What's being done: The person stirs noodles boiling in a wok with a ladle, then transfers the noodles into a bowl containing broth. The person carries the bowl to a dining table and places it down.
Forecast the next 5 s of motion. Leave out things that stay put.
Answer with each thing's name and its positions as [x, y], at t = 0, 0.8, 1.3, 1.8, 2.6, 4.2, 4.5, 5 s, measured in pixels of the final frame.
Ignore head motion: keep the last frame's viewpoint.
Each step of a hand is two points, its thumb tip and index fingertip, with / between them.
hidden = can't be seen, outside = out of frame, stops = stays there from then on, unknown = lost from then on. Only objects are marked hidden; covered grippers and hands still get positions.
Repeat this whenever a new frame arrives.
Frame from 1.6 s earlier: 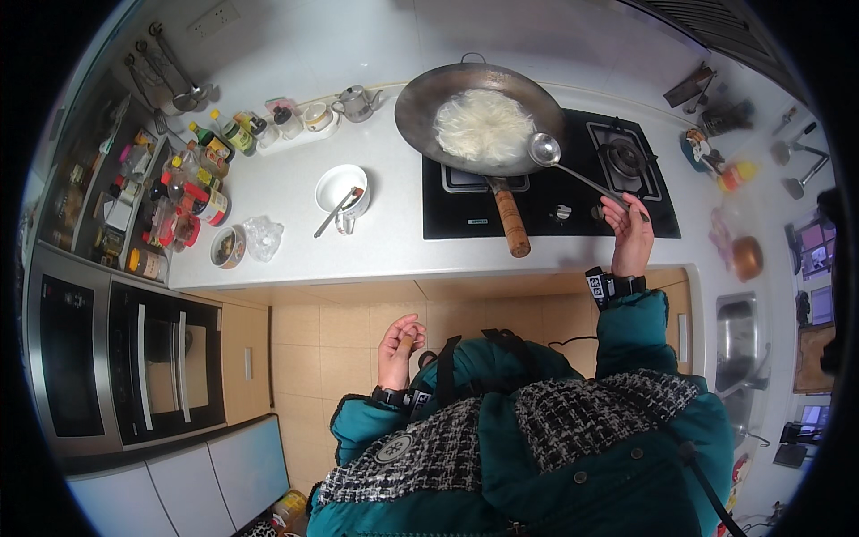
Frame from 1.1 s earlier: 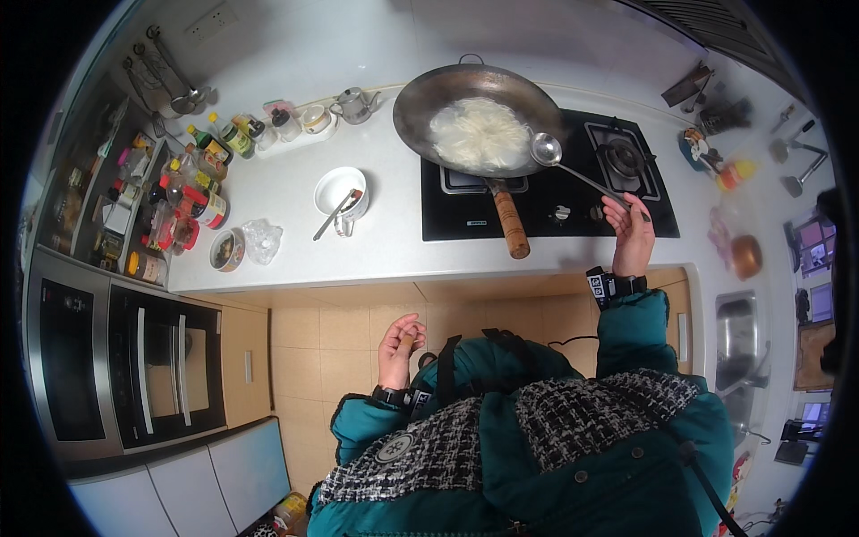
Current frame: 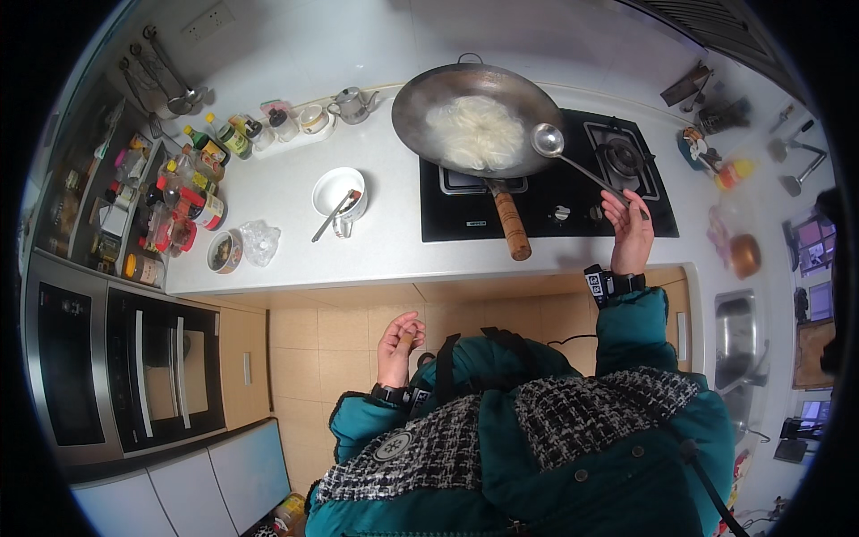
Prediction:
steel ladle: [572, 164] [572, 166] [573, 166] [574, 166] [551, 135] [499, 123] [493, 129] [563, 153]
right hand: [638, 201]/[625, 190] [639, 201]/[626, 191] [639, 201]/[627, 191] [639, 203]/[627, 192] [605, 138]/[592, 134] [535, 102]/[526, 105] [554, 104]/[540, 108] [652, 157]/[632, 156]

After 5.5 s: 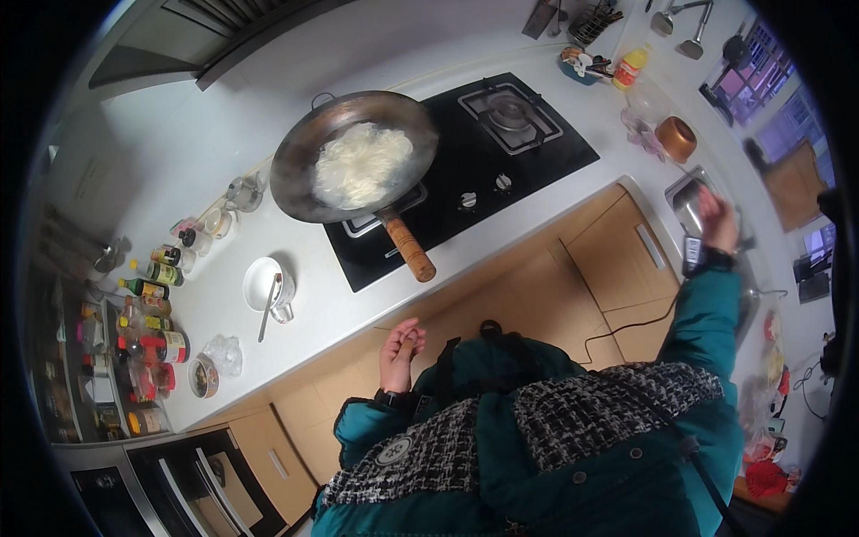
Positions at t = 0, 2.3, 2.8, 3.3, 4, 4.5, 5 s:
steel ladle: [679, 168] [523, 155] [522, 156] [522, 155] [515, 150] [513, 151] [517, 141]
right hand: [722, 201]/[711, 191] [602, 172]/[586, 169] stops

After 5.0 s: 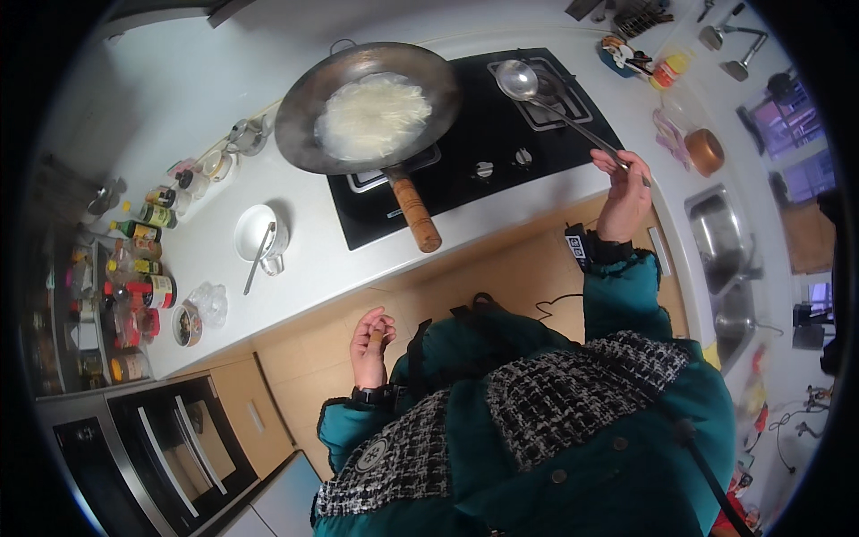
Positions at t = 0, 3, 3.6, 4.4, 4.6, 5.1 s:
steel ladle: [556, 113] [449, 86] [402, 82] [381, 99] [383, 103] [475, 106]
left hand: [379, 324]/[381, 310] [375, 331]/[376, 317] [370, 343]/[369, 329] [369, 344]/[368, 331] [370, 341]/[369, 327] [381, 321]/[384, 307]
right hand: [639, 164]/[621, 152] [520, 74]/[503, 74] [426, 57]/[420, 60] [413, 65]/[406, 72] [426, 59]/[417, 67] [575, 78]/[555, 84]

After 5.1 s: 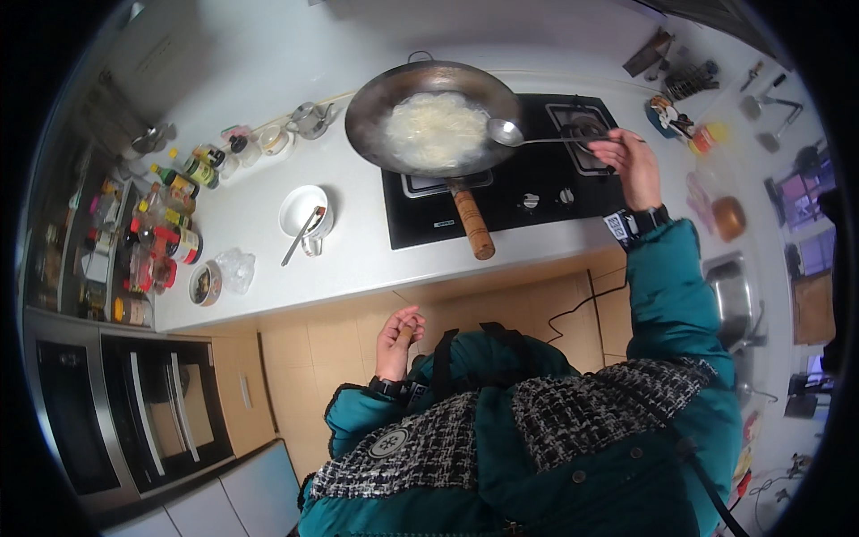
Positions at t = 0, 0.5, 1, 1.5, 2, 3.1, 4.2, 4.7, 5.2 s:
steel ladle: [540, 141] [744, 266] [637, 212] [583, 169] [566, 163] [546, 151] [543, 150] [513, 127] [477, 116]
left hand: [412, 321]/[417, 309] [436, 312]/[443, 300] [444, 314]/[451, 300] [438, 327]/[442, 312] [423, 323]/[426, 308] [393, 314]/[398, 301] unknown
right hand: [629, 132]/[611, 135] [762, 317]/[757, 308] [700, 257]/[689, 251] [664, 194]/[651, 191] [651, 183]/[637, 180] [635, 169]/[618, 164] [618, 164]/[602, 159] [568, 123]/[556, 122] [507, 100]/[499, 102]

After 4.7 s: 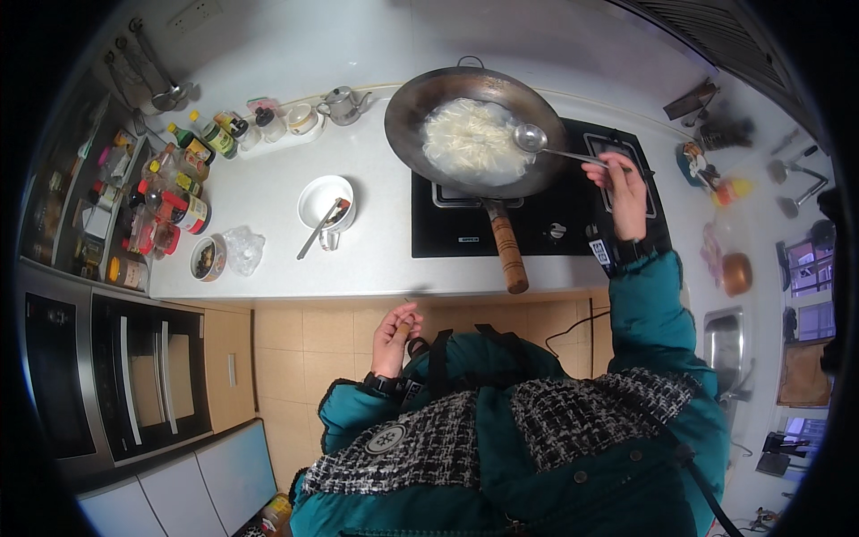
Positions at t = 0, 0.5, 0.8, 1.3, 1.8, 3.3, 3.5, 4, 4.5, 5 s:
steel ladle: [558, 153] [523, 134] [517, 128] [497, 141] [539, 166] [564, 174] [475, 211] [424, 233] [380, 254] [369, 286]
right hand: [613, 160]/[600, 156] [556, 124]/[547, 124] [545, 121]/[538, 121] [548, 125]/[538, 128] [622, 164]/[604, 166] [660, 242]/[637, 227] [588, 269]/[568, 257] [516, 318]/[496, 301] [580, 250]/[569, 248] [550, 237]/[557, 224]

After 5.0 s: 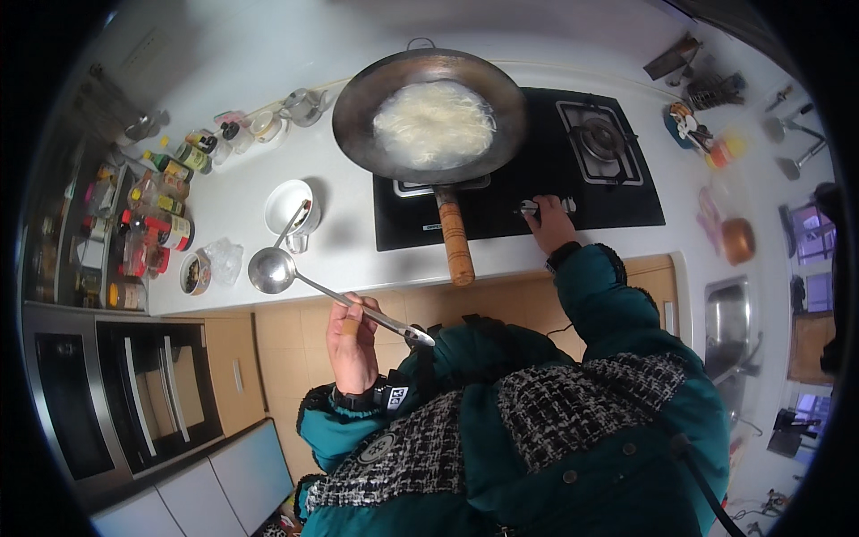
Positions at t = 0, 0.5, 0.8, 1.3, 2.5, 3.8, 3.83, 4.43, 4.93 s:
steel ladle: [325, 291] [314, 313] [315, 311] [311, 314] [392, 221] [482, 127] [484, 127] [481, 125] [451, 116]
white bowl with handle: [293, 208] [293, 208] [293, 208] [293, 208] [293, 208] [295, 213] [297, 214] [320, 210] [325, 209]
left hand: [356, 306]/[359, 300] [347, 326]/[351, 319] [348, 326]/[353, 318] [346, 329]/[350, 321] [404, 251]/[421, 238] [290, 232]/[281, 229] [291, 232]/[284, 228] [303, 230]/[301, 222] [309, 228]/[308, 218]
right hand: [529, 215]/[536, 201] [526, 211]/[533, 202] [526, 212]/[534, 203] [520, 201]/[534, 207] [497, 224]/[480, 229] [524, 122]/[519, 121] [524, 122]/[518, 121] [544, 112]/[534, 113] [529, 95]/[517, 99]

